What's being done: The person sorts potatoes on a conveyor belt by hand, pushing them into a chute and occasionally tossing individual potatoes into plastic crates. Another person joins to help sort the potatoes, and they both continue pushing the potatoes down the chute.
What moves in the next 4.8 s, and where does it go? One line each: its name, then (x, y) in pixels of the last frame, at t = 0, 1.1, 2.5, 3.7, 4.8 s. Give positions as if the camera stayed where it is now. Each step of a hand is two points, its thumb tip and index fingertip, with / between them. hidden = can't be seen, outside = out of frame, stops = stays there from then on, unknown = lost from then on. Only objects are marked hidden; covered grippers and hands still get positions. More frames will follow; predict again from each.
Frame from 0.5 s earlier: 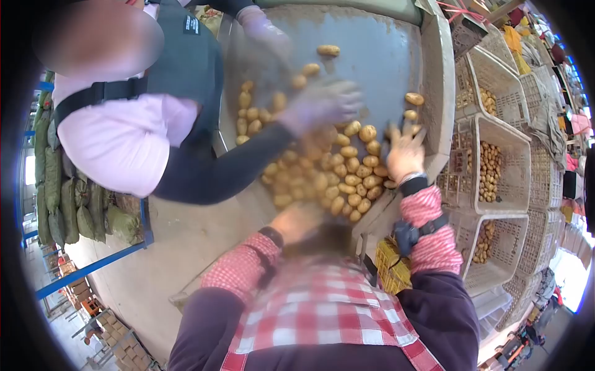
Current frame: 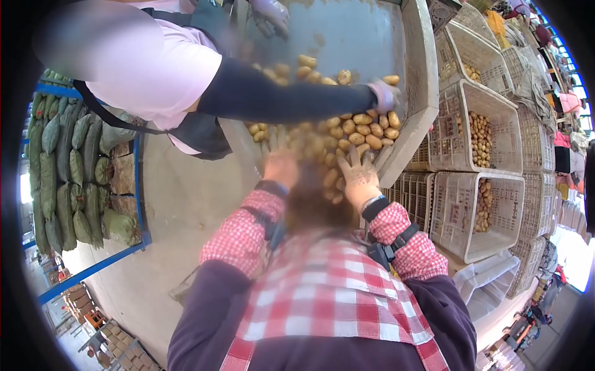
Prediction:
pile of yellow potatoes: (330, 144) (305, 136) (308, 140) (291, 120) (269, 95)
left hand: (304, 158)/(302, 138) (314, 199)/(322, 188) (318, 199)/(328, 181) (315, 202)/(315, 195) (312, 182)/(319, 177)
right hand: (343, 183)/(338, 156) (331, 134)/(325, 118) (348, 176)/(344, 147) (290, 161)/(283, 154) (244, 94)/(242, 91)

